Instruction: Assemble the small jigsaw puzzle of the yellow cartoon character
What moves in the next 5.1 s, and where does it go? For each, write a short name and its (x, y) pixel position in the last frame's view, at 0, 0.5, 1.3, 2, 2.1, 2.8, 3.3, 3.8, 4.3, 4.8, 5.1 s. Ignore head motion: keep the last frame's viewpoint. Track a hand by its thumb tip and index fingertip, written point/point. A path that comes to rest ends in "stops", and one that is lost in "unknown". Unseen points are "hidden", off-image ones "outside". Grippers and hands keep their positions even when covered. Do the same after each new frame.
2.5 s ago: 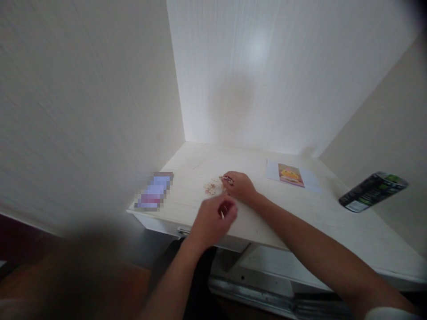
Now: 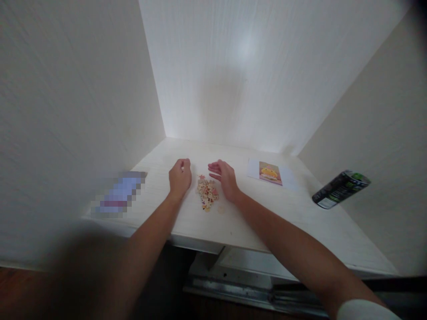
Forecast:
pile of small jigsaw puzzle pieces: (207, 192) (199, 183) (213, 189) (205, 188) (205, 188) (200, 191) (202, 189) (203, 186) (205, 183) (207, 190) (207, 192)
left hand: (189, 161)/(193, 164) (197, 165)/(203, 165) (219, 203)/(213, 172) (206, 189)/(205, 175) (205, 191)/(205, 180) (195, 172)/(195, 174) (214, 182)/(210, 175) (207, 175)/(205, 174) (202, 163)/(204, 163) (193, 179)/(194, 173) (199, 193)/(202, 187)
right hand: (217, 161)/(209, 165) (193, 194)/(195, 172) (220, 160)/(211, 169) (206, 204)/(202, 173) (205, 204)/(204, 176) (213, 167)/(209, 177) (210, 174)/(210, 181) (210, 171)/(203, 175) (222, 170)/(211, 169) (214, 168)/(213, 172) (211, 184)/(208, 180)

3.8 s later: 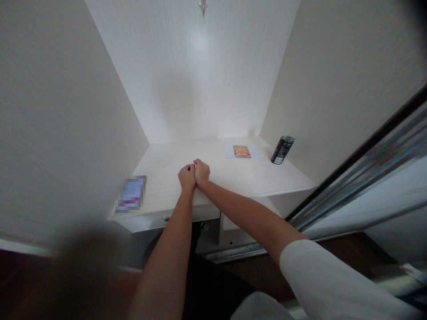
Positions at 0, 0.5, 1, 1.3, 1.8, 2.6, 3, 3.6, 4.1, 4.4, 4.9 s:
left hand: (195, 164)/(193, 164) (189, 156)/(191, 156) (186, 169)/(186, 165) (193, 178)/(194, 173) (183, 177)/(182, 171) (179, 177)/(177, 171) (183, 177)/(180, 173) (192, 179)/(195, 178) (184, 182)/(187, 181) (185, 187)/(187, 189) (195, 183)/(194, 183)
right hand: (197, 160)/(192, 165) (205, 158)/(197, 159) (199, 157)/(199, 161) (200, 170)/(197, 168) (209, 174)/(205, 172) (209, 171)/(203, 169) (208, 170)/(204, 169) (215, 179)/(212, 177) (211, 173)/(208, 174) (211, 172)/(209, 175) (221, 176)/(218, 175)

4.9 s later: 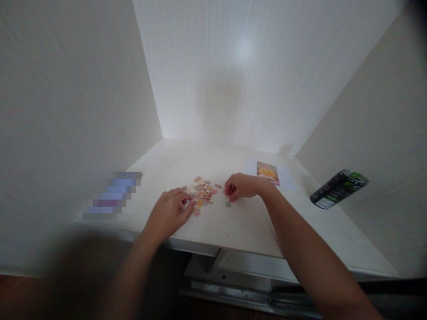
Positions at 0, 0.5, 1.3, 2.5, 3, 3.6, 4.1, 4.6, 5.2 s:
left hand: (194, 203)/(194, 202) (198, 218)/(199, 218) (172, 200)/(174, 196) (167, 186)/(169, 184) (162, 186)/(164, 186) (187, 200)/(190, 196) (187, 197)/(191, 195) (186, 194)/(189, 190) (186, 184)/(188, 189)
right hand: (233, 200)/(229, 197) (229, 196)/(225, 197) (219, 202)/(225, 201) (206, 190)/(206, 190) (212, 182)/(214, 182) (207, 198)/(207, 197) (205, 187)/(200, 184) (212, 177)/(210, 176) (205, 185)/(202, 186)

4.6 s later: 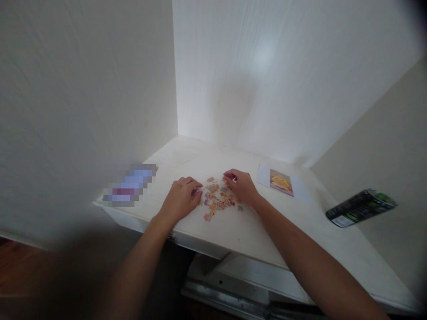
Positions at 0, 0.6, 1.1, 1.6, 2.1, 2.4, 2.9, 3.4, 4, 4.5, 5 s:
left hand: (200, 192)/(202, 188) (200, 182)/(201, 187) (193, 181)/(196, 181) (211, 195)/(213, 193) (194, 186)/(198, 187) (210, 196)/(213, 195) (203, 191)/(207, 189) (216, 206)/(215, 207) (223, 215)/(221, 210) (217, 204)/(218, 203) (211, 201)/(212, 203)
right hand: (226, 179)/(223, 177) (218, 186)/(215, 186) (220, 188)/(213, 185) (222, 180)/(218, 176) (227, 181)/(224, 179) (227, 179)/(224, 179) (223, 202)/(219, 202) (226, 206)/(222, 204) (224, 195)/(223, 194) (228, 199)/(226, 198) (232, 207)/(227, 202)

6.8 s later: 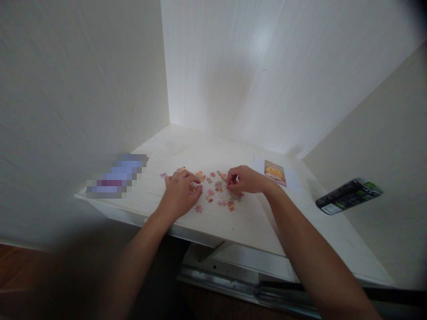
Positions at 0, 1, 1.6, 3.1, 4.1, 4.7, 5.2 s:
left hand: (200, 186)/(200, 185) (204, 189)/(205, 188) (212, 199)/(213, 197) (206, 198)/(210, 197) (212, 196)/(209, 195) (208, 195)/(208, 189) (206, 193)/(206, 189)
right hand: (232, 188)/(230, 187) (226, 183)/(224, 182) (226, 180)/(227, 178) (224, 202)/(222, 204) (219, 183)/(217, 180) (214, 183)/(215, 181) (213, 191)/(215, 190)

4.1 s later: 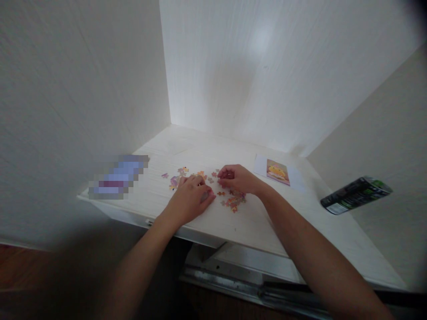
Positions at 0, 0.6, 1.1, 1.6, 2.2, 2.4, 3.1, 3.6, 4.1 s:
pile of small jigsaw puzzle pieces: (215, 188) (212, 186) (210, 185) (209, 185) (209, 185) (209, 185) (209, 185) (199, 182) (201, 184)
left hand: (214, 196)/(212, 196) (210, 195)/(210, 189) (208, 193)/(209, 189) (210, 194)/(210, 183) (210, 193)/(210, 186) (211, 193)/(211, 185) (160, 189)/(163, 185) (172, 187)/(173, 185) (177, 184)/(178, 180)
right hand: (221, 183)/(219, 180) (216, 183)/(217, 181) (215, 191)/(217, 190) (214, 191)/(214, 193) (214, 192)/(215, 193) (213, 193)/(214, 194) (213, 194)/(211, 194) (202, 205)/(201, 202) (220, 198)/(218, 194)

